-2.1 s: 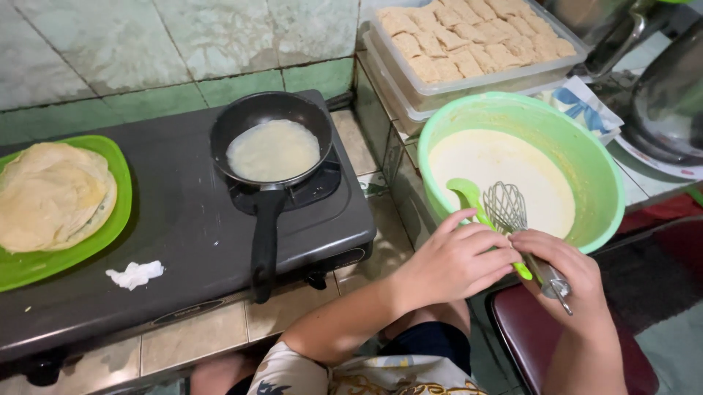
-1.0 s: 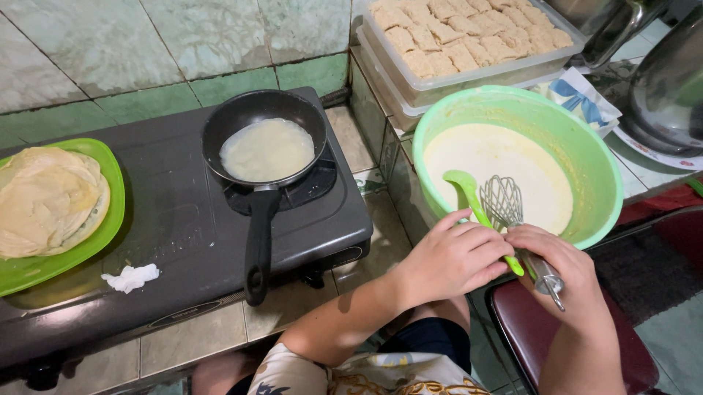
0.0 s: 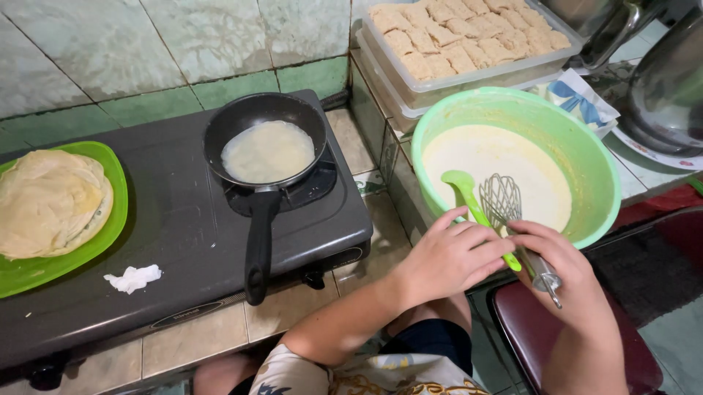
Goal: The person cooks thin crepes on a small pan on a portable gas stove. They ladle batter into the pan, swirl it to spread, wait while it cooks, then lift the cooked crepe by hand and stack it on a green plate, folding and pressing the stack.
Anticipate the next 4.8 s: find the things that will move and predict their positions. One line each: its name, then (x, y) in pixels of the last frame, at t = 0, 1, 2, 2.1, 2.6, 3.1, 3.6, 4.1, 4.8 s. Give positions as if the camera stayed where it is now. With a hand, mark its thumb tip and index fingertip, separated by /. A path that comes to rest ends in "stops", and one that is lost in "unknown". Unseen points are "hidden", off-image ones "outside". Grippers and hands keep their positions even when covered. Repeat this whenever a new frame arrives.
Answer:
metal wire whisk: (515, 233) (546, 179) (536, 160) (520, 159) (556, 158) (596, 218) (516, 208) (527, 202) (548, 200)
green plastic ladle: (477, 212) (453, 187) (457, 190) (457, 194) (457, 193) (456, 180) (454, 166) (448, 165) (449, 174)
left hand: (502, 266)/(508, 245) (455, 223)/(469, 205) (451, 228)/(469, 210) (453, 231)/(472, 213) (452, 230)/(472, 213) (450, 218)/(467, 199) (442, 203)/(453, 183) (436, 200)/(446, 181) (439, 209)/(450, 191)
right hand: (515, 267)/(516, 239) (554, 191)/(559, 176) (544, 164)/(540, 154) (532, 164)/(527, 152) (555, 164)/(554, 155) (607, 212)/(608, 205) (520, 224)/(513, 206) (535, 208)/(527, 197) (554, 214)/(547, 198)

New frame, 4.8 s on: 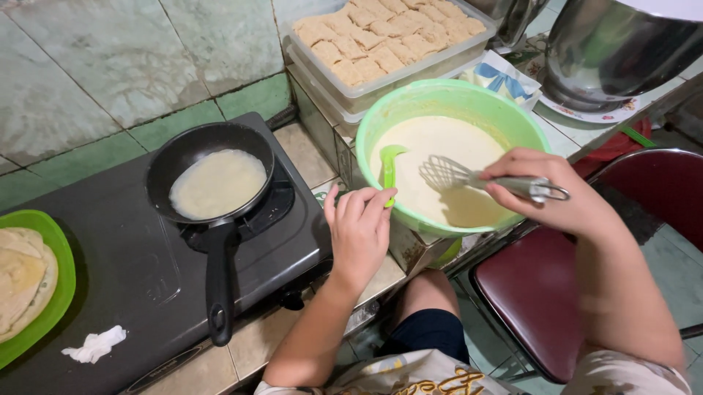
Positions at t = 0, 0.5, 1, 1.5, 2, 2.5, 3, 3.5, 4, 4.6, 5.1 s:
metal wire whisk: (483, 180) (466, 150) (527, 187) (456, 192) (487, 153) (445, 145) (439, 161) (480, 151) (496, 199) (447, 190) (512, 206)
green plastic ladle: (389, 173) (394, 183) (394, 182) (393, 179) (396, 183) (411, 199) (422, 204) (408, 196) (394, 176) stops
left hand: (387, 209)/(393, 190) (393, 214)/(398, 199) (397, 217)/(404, 199) (395, 216)/(403, 195) (395, 221)/(404, 203) (406, 235)/(419, 218) (409, 240)/(422, 224) (406, 228)/(416, 216) (395, 215)/(404, 196) (389, 213)/(395, 193) (391, 215)/(398, 195)
right hand: (491, 192)/(483, 178) (469, 169)/(461, 152) (525, 180)/(527, 176) (466, 204)/(457, 190) (489, 159)/(488, 150) (461, 149)/(452, 139) (447, 169)/(438, 157) (475, 160)/(476, 150) (496, 196)/(495, 191) (455, 209)/(441, 191) (519, 212)/(508, 204)

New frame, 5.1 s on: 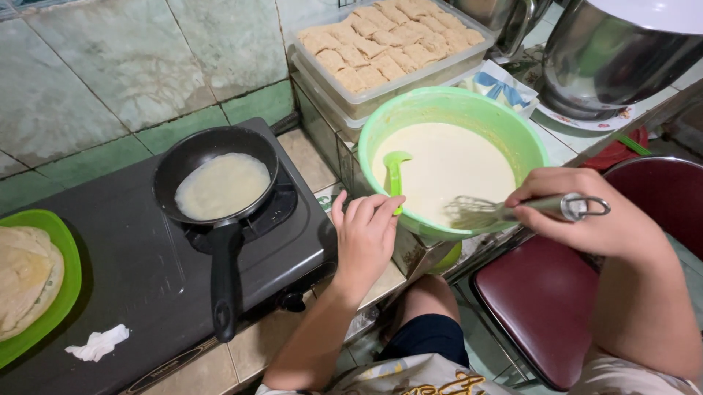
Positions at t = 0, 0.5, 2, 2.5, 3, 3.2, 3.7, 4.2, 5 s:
metal wire whisk: (514, 210) (501, 164) (488, 213) (476, 175) (485, 206) (481, 185) (453, 147) (441, 161) (522, 198)
green plastic ladle: (395, 180) (400, 185) (407, 193) (400, 180) (401, 181) (402, 185) (409, 198) (415, 202) (411, 190)
left hand: (395, 218)/(402, 198) (397, 221)/(405, 204) (401, 227)/(407, 212) (397, 218)/(405, 200) (398, 220)/(406, 203) (400, 223)/(409, 207) (406, 232)/(415, 217) (410, 238)/(419, 221) (408, 228)/(417, 211)
right hand: (521, 216)/(510, 208) (498, 173)/(497, 163) (491, 220)/(484, 213) (476, 184)/(473, 176) (483, 215)/(481, 208) (478, 194)/(476, 187) (466, 154)/(457, 142) (451, 172)/(439, 160) (528, 189)/(524, 186)

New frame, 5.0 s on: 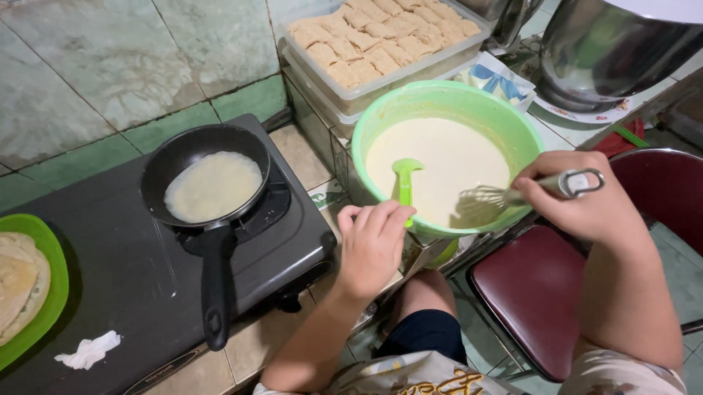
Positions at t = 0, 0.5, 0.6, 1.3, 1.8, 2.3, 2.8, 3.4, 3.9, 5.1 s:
metal wire whisk: (518, 194) (443, 200) (433, 190) (460, 201) (507, 199) (459, 156) (512, 194) (472, 204) (485, 222) (492, 185)
green plastic ladle: (405, 189) (400, 172) (400, 168) (392, 172) (393, 188) (405, 198) stops
left hand: (403, 227)/(412, 209) (396, 208)/(404, 187) (395, 207)/(405, 186) (389, 209)/(398, 190) (395, 217)/(399, 204) (408, 238)/(419, 220) stops
right hand: (524, 185)/(520, 183) (452, 216)/(437, 201) (443, 211)/(429, 194) (477, 217)/(458, 204) (517, 214)/(505, 200) (466, 173)/(458, 157) (505, 194)/(510, 190) (475, 212)/(470, 206) (480, 229)/(480, 222) (488, 194)/(488, 186)

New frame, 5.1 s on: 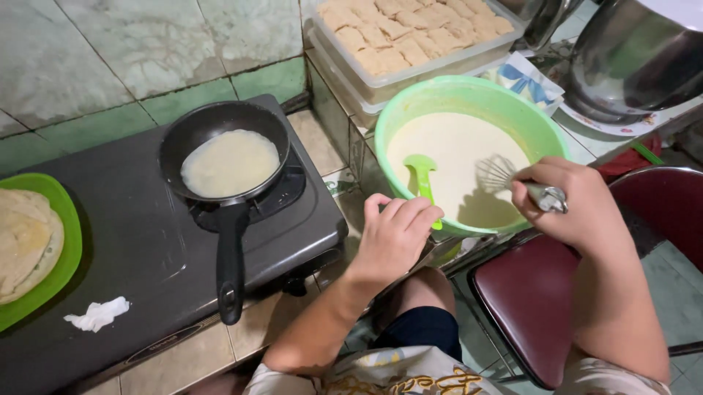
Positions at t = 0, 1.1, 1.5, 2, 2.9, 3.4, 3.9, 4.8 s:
metal wire whisk: (520, 184) (475, 155) (498, 164) (520, 205) (513, 213) (514, 187) (504, 156) (475, 148)
green plastic ladle: (424, 187) (426, 188) (427, 187) (427, 186) (427, 187) (428, 188) (439, 198) (443, 201)
left hand: (430, 226)/(440, 212) (430, 226)/(441, 211) (428, 226)/(440, 212) (429, 226)/(440, 212) (427, 226)/(439, 213) (427, 227)/(440, 214) (433, 238)/(446, 222) (434, 241)/(447, 227)
right hand: (515, 193)/(515, 185) (479, 173)/(473, 155) (498, 180)/(494, 165) (521, 208)/(518, 202) (509, 222)/(504, 214) (509, 194)/(508, 185) (504, 163)/(502, 153) (477, 162)/(471, 149)

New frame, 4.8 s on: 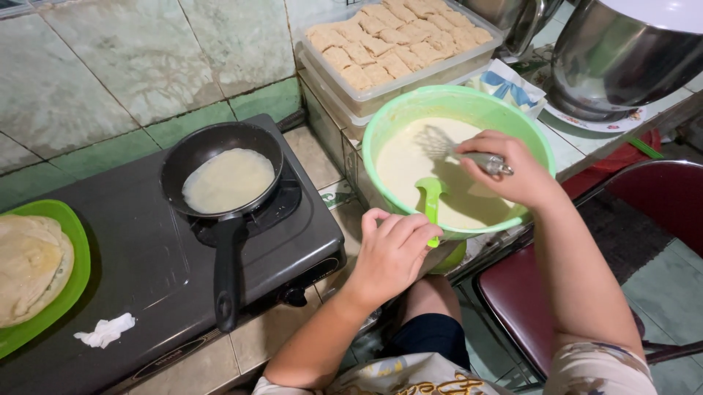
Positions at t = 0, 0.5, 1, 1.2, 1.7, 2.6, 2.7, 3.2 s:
metal wire whisk: (461, 154) (521, 199) (453, 190) (467, 208) (511, 182) (523, 202) (532, 195) (488, 180)
green plastic ladle: (432, 207) (408, 185) (401, 171) (397, 169) (403, 174) (413, 178) (418, 180) (431, 203)
left hand: (426, 247)/(437, 232) (412, 221)/(420, 204) (397, 204)/(405, 185) (394, 196)/(399, 183) (400, 201)/(403, 190) (416, 208)/(422, 196) (419, 210)/(427, 198) (432, 232)/(441, 219)
right hand: (464, 167)/(458, 155) (517, 196)/(517, 190) (460, 210)/(451, 194) (480, 228)/(464, 214) (519, 189)/(510, 181) (526, 213)/(516, 201) (528, 205)/(522, 194) (487, 198)/(483, 184)

